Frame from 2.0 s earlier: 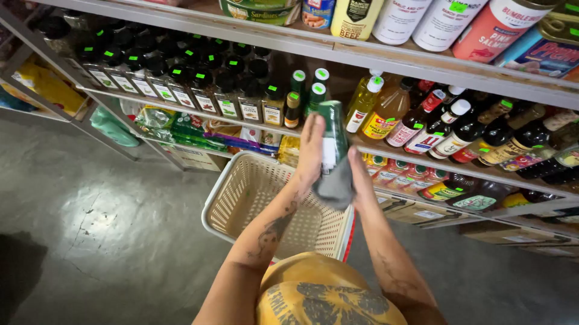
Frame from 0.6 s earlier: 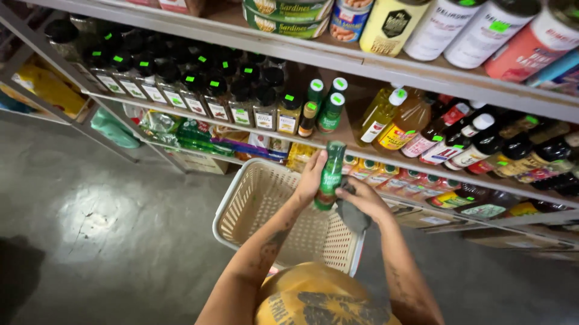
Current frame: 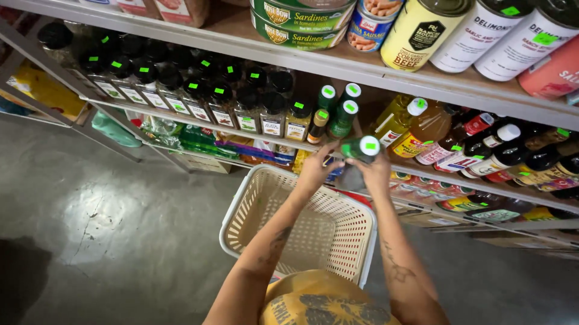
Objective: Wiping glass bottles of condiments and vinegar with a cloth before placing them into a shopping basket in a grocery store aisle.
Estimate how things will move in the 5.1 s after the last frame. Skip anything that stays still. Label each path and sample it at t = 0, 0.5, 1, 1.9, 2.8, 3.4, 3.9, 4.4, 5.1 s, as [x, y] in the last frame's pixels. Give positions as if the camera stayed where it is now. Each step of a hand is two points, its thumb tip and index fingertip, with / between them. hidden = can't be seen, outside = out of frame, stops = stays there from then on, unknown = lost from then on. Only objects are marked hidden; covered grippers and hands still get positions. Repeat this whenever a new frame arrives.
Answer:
green sauce bottle: [358, 150] [345, 138] [342, 140] [342, 137] [342, 133] [343, 134] [340, 134] [345, 130] [345, 130]
grey cloth: [351, 178] [337, 169] [336, 173] [335, 173] [342, 169] [341, 171] [338, 172] [361, 175] [404, 166]
olive oil bottle with white cap: [398, 125] [398, 125] [398, 125] [398, 125] [398, 125] [398, 125] [398, 125] [398, 125] [398, 139]
left hand: [344, 167]/[339, 145] [335, 152]/[328, 141] [333, 156]/[325, 148] [330, 153]/[323, 151] [327, 153]/[325, 152] [336, 153]/[328, 153] [334, 154]/[328, 153] [358, 162]/[348, 161] [380, 150]/[380, 132]
right hand: [345, 161]/[367, 144] [332, 153]/[352, 137] [335, 158]/[354, 141] [337, 157]/[350, 152] [342, 152]/[351, 144] [340, 154]/[350, 148] [339, 154]/[349, 148] [366, 156]/[379, 152] [411, 154]/[436, 132]

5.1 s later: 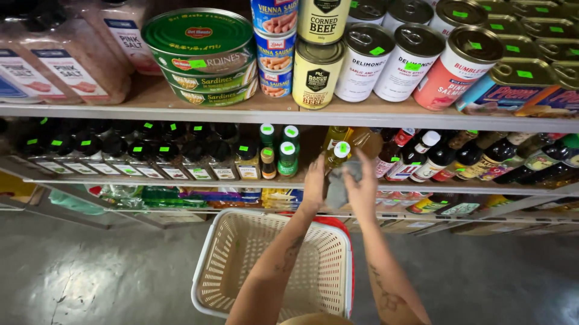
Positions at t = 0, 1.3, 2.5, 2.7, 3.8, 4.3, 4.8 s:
grey cloth: [340, 185] [342, 263] [324, 255] [334, 264] [317, 213] [345, 245] [322, 259]
olive oil bottle with white cap: [335, 161] [340, 249] [313, 236] [310, 248] [292, 228] [315, 241] [306, 237]
left hand: [328, 172]/[323, 156] [337, 251]/[339, 233] [316, 200]/[321, 202] [288, 202]/[311, 209] [298, 178]/[295, 174] [305, 189]/[309, 193] [316, 198]/[309, 188]
right hand: [343, 173]/[357, 150] [344, 233]/[358, 205] [329, 227]/[330, 199] [330, 228]/[327, 221] [302, 238]/[300, 211] [334, 219]/[323, 204] [320, 238]/[318, 226]

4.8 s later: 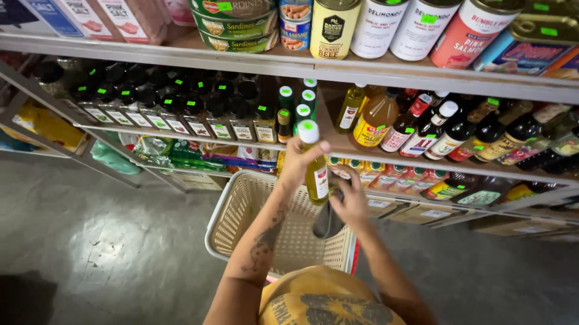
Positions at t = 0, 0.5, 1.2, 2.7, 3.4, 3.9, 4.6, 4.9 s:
grey cloth: [329, 212] [346, 194] [332, 160] [330, 147] [346, 118] [341, 128] [357, 181] [372, 202]
olive oil bottle with white cap: [316, 172] [356, 166] [334, 125] [329, 121] [332, 107] stops
olive oil bottle with white cap: [350, 108] [350, 108] [350, 108] [350, 108] [354, 110] [356, 116] [361, 161] [351, 194]
left hand: [329, 145]/[324, 138] [367, 190]/[361, 141] [336, 146]/[319, 134] [336, 137]/[326, 134] [332, 98]/[343, 91] [341, 125]/[341, 104] [352, 196]/[342, 165] [354, 219]/[351, 184]
right hand: [330, 193]/[329, 181] [331, 169]/[349, 156] [323, 138]/[341, 135] [326, 137]/[332, 134] [341, 95]/[363, 87] [348, 103]/[362, 93] [349, 163]/[376, 156] [373, 166]/[383, 158]

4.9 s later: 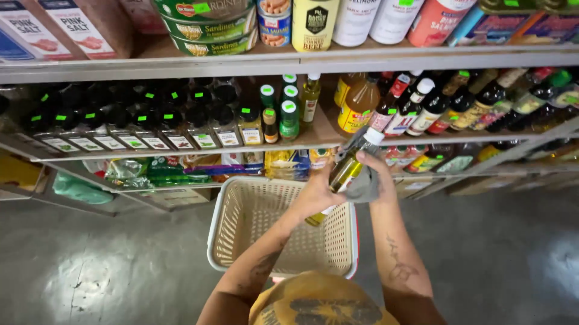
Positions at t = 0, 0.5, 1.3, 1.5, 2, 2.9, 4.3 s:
grey cloth: [364, 181] [330, 195] [374, 234] [374, 238] [369, 206] [350, 196] [336, 198]
olive oil bottle with white cap: [344, 176] [341, 194] [375, 174] [367, 180] [349, 192] [316, 169] [305, 168]
left hand: [351, 200]/[341, 167] [341, 190]/[341, 190] [366, 176]/[364, 175] [347, 179]/[361, 173] [346, 153]/[344, 156] [256, 129]/[271, 139] [276, 123]/[276, 126]
right hand: [360, 146]/[366, 137] [333, 160]/[334, 155] [378, 213]/[375, 190] [368, 226]/[374, 192] [360, 219]/[367, 182] [368, 167]/[371, 155] [322, 213]/[330, 168]

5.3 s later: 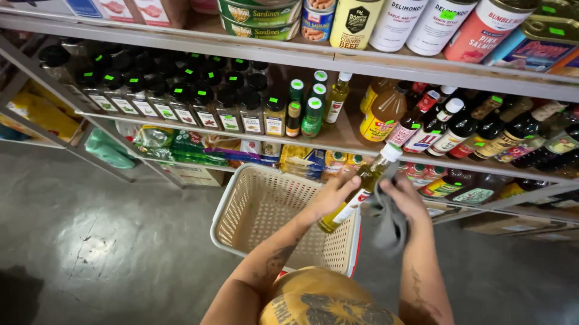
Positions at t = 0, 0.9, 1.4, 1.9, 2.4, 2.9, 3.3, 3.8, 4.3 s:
grey cloth: [389, 217] [346, 184] [336, 154] [331, 160] [329, 164] [328, 164] [328, 163] [352, 148] [377, 125]
olive oil bottle with white cap: [357, 191] [345, 154] [335, 118] [330, 112] [330, 114] [328, 112] [328, 114] [335, 108] [335, 108]
left hand: [360, 178]/[361, 172] [335, 164]/[338, 142] [330, 150]/[327, 132] [322, 143]/[314, 132] [322, 148]/[317, 136] [322, 149]/[316, 136] [322, 150]/[315, 137] [346, 146]/[345, 133] [369, 137]/[359, 100]
right hand: [374, 183]/[379, 172] [339, 136]/[353, 123] [323, 121]/[339, 111] [315, 132]/[335, 118] [324, 140]/[332, 133] [324, 139]/[331, 134] [323, 138]/[331, 133] [361, 130]/[369, 119] [378, 99]/[398, 91]

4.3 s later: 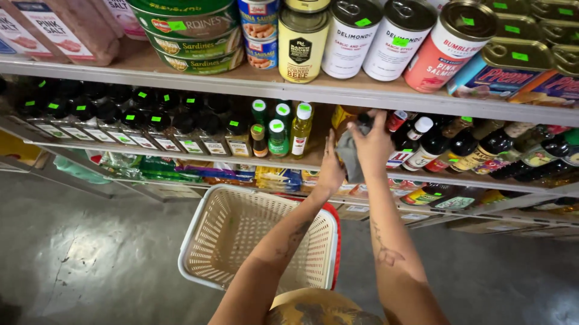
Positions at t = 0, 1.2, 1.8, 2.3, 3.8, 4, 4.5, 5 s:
grey cloth: [350, 152] [305, 289] [301, 293] [305, 300] [337, 167] [336, 181] [312, 274] [301, 261]
apple cider vinegar bottle: [356, 135] [291, 261] [291, 271] [293, 276] hidden hidden [291, 265] [291, 265]
apple cider vinegar bottle: [342, 116] [342, 116] hidden hidden [343, 129] [345, 138] [293, 234] [277, 238]
left hand: [343, 164]/[330, 126] [284, 281]/[284, 246] [297, 277]/[294, 275] [298, 286]/[298, 279] [328, 132]/[335, 133] [332, 145]/[331, 146] [302, 237]/[300, 245] [270, 231]/[289, 233]
right hand: [350, 125]/[371, 116] [291, 265]/[297, 255] [287, 274]/[290, 268] [306, 275]/[303, 271] [335, 136]/[346, 123] [341, 154]/[352, 145] [307, 244]/[315, 232] [290, 244]/[294, 233]

